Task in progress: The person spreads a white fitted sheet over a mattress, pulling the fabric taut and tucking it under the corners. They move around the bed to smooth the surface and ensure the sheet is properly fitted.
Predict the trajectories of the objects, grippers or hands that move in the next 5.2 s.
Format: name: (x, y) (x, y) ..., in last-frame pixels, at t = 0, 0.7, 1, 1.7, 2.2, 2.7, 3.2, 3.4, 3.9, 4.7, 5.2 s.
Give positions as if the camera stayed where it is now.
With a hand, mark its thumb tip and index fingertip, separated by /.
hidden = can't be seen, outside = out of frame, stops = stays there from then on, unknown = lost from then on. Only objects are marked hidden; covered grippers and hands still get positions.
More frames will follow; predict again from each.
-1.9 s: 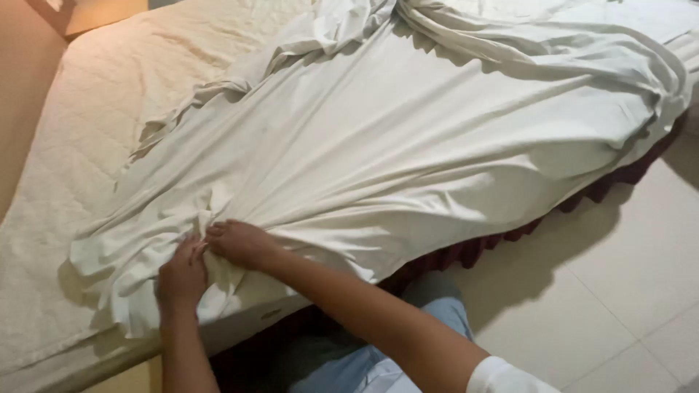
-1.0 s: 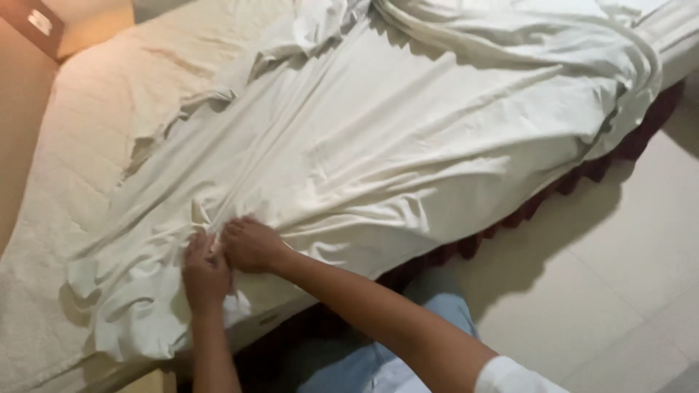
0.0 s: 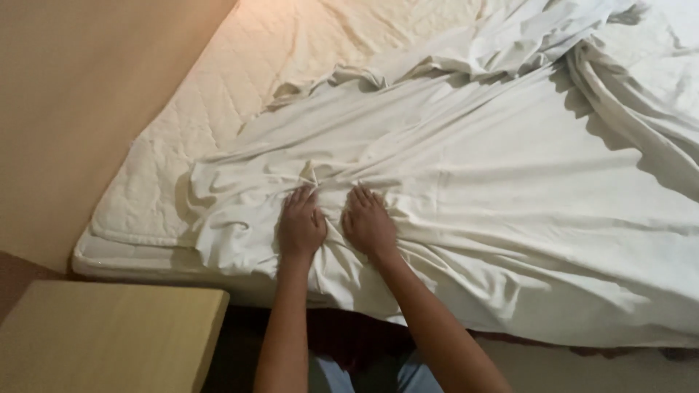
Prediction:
white fitted sheet: (491, 169) (486, 145) (489, 138) (471, 114) (471, 114) (471, 114) (471, 114) (471, 114) (471, 114) (471, 114) (505, 193)
left hand: (318, 208)/(314, 192) (310, 199)/(301, 177) (324, 168)/(308, 156) (415, 20)/(399, 13) (575, 32)/(553, 7) outside outside outside outside outside outside/(695, 222)
right hand: (346, 214)/(354, 192) (324, 215)/(324, 195) (340, 190)/(339, 166) (468, 44)/(475, 5) (669, 11)/outside outside outside outside outside outside outside

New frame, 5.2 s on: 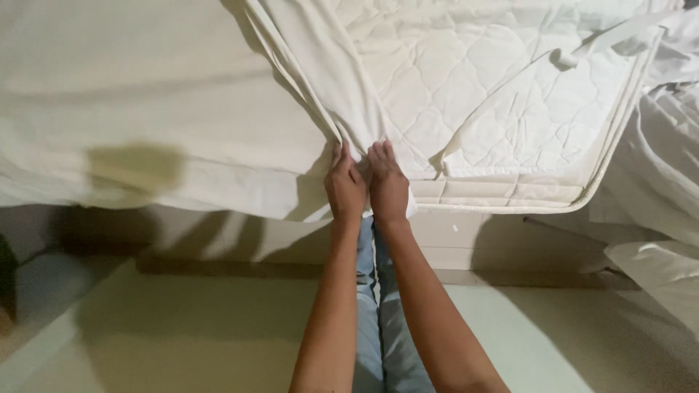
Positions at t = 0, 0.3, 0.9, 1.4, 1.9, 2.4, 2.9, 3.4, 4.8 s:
white fitted sheet: (164, 87) (172, 53) (304, 32) (266, 46) (239, 83) (288, 117) (311, 138) (364, 141) (428, 116)
left hand: (349, 163)/(346, 140) (386, 164)/(388, 134) (519, 167)/(535, 137) (440, 146)/(443, 124) (421, 181)/(419, 156) (449, 194)/(444, 172) (451, 189)/(446, 178) (518, 188)/(506, 173) (427, 204)/(423, 200)
right hand: (379, 165)/(372, 147) (407, 166)/(408, 148) (536, 176)/(548, 157) (482, 153)/(487, 127) (432, 175)/(436, 147) (454, 187)/(447, 165) (458, 190)/(455, 168) (528, 185)/(519, 166) (444, 213)/(432, 202)

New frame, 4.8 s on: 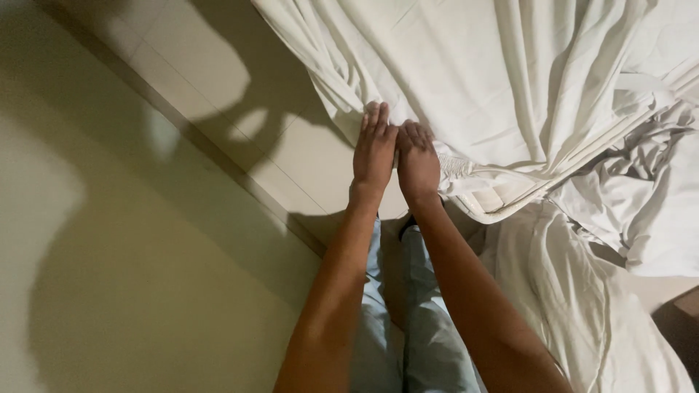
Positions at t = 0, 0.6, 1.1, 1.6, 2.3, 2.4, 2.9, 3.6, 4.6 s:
white fitted sheet: (448, 71) (437, 59) (434, 70) (435, 66) (458, 92) (457, 89) (460, 96) (453, 101) outside
left hand: (391, 134)/(390, 128) (429, 191)/(434, 178) (489, 236)/(489, 220) (484, 229)/(483, 216) (415, 182)/(417, 162) (416, 186)/(422, 164) (429, 174)/(436, 146) (427, 196)/(421, 162) (546, 136)/(573, 106)
right hand: (402, 145)/(400, 128) (448, 194)/(446, 179) (499, 238)/(501, 221) (495, 238)/(509, 214) (430, 192)/(432, 168) (430, 191)/(436, 165) (439, 182)/(447, 152) (431, 202)/(455, 172) (554, 149)/(586, 142)

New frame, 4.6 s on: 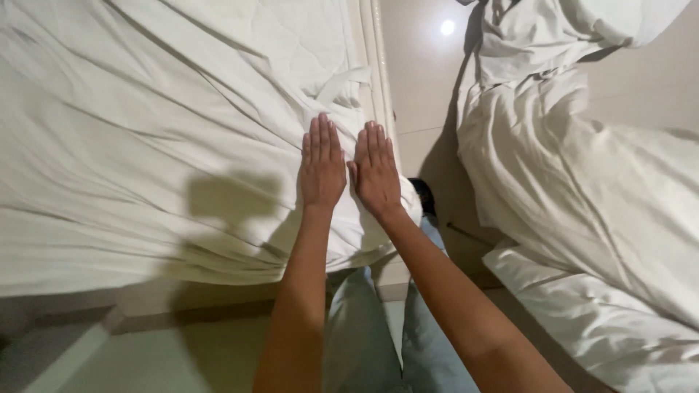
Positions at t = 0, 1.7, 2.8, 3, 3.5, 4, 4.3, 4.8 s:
white fitted sheet: (164, 142) (260, 76) (226, 98) (232, 87) (240, 100) (232, 127) (244, 159) (231, 174)
left hand: (343, 152)/(328, 122) (398, 51)/(395, 51) unknown
right hand: (351, 161)/(365, 130) (408, 61)/(409, 51) (396, 74)/(395, 53) (387, 107)/(409, 82) (385, 94)/(410, 74) (380, 133)/(410, 111) (375, 177)/(408, 159) (389, 173)/(402, 161)

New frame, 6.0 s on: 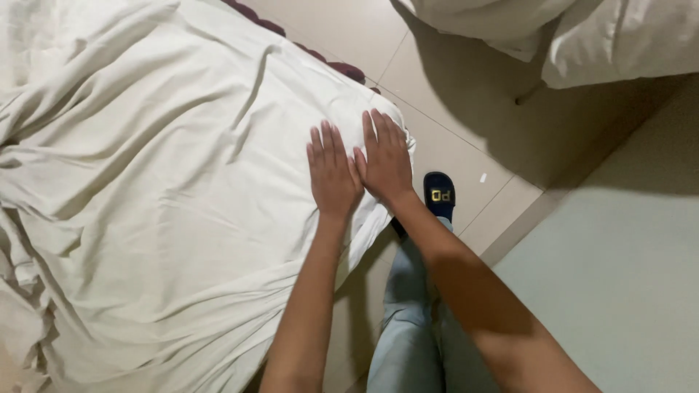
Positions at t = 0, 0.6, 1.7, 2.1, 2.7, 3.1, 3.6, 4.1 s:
white fitted sheet: (153, 196) (170, 208) (176, 269) (166, 271) (166, 286) (129, 271) stops
left hand: (351, 158)/(331, 129) (352, 162)/(332, 132) (339, 262)/(308, 254) (312, 236)/(274, 230) (302, 253)/(269, 249) (271, 252)/(227, 243) (195, 248)/(101, 239) (221, 63)/(65, 41)
right hand: (356, 149)/(366, 112) (361, 157)/(371, 121) (344, 264)/(359, 233) (313, 225)/(322, 197) (293, 242)/(292, 209) (294, 261)/(273, 233) (213, 249)/(159, 202) (224, 4)/outside

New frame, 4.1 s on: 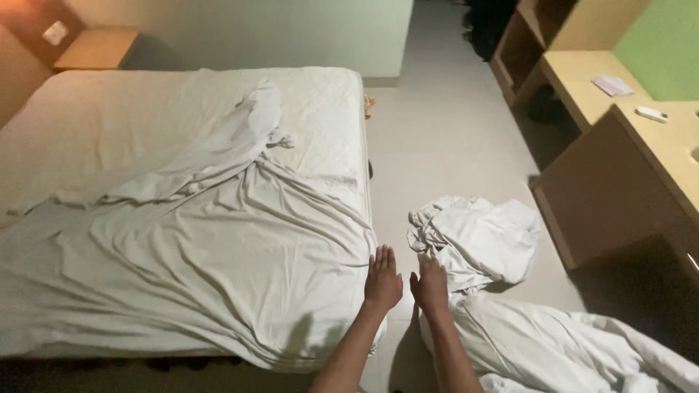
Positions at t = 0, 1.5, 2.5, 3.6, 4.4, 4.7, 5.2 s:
left hand: (400, 276)/(387, 248) (384, 114)/(370, 104) (348, 30)/(336, 25) outside (315, 1)/(304, 5) (303, 3)/(294, 8) (287, 12)/(281, 18)
right hand: (412, 274)/(420, 253) (397, 105)/(395, 92) (356, 19)/(352, 8) outside outside outside (285, 2)/outside

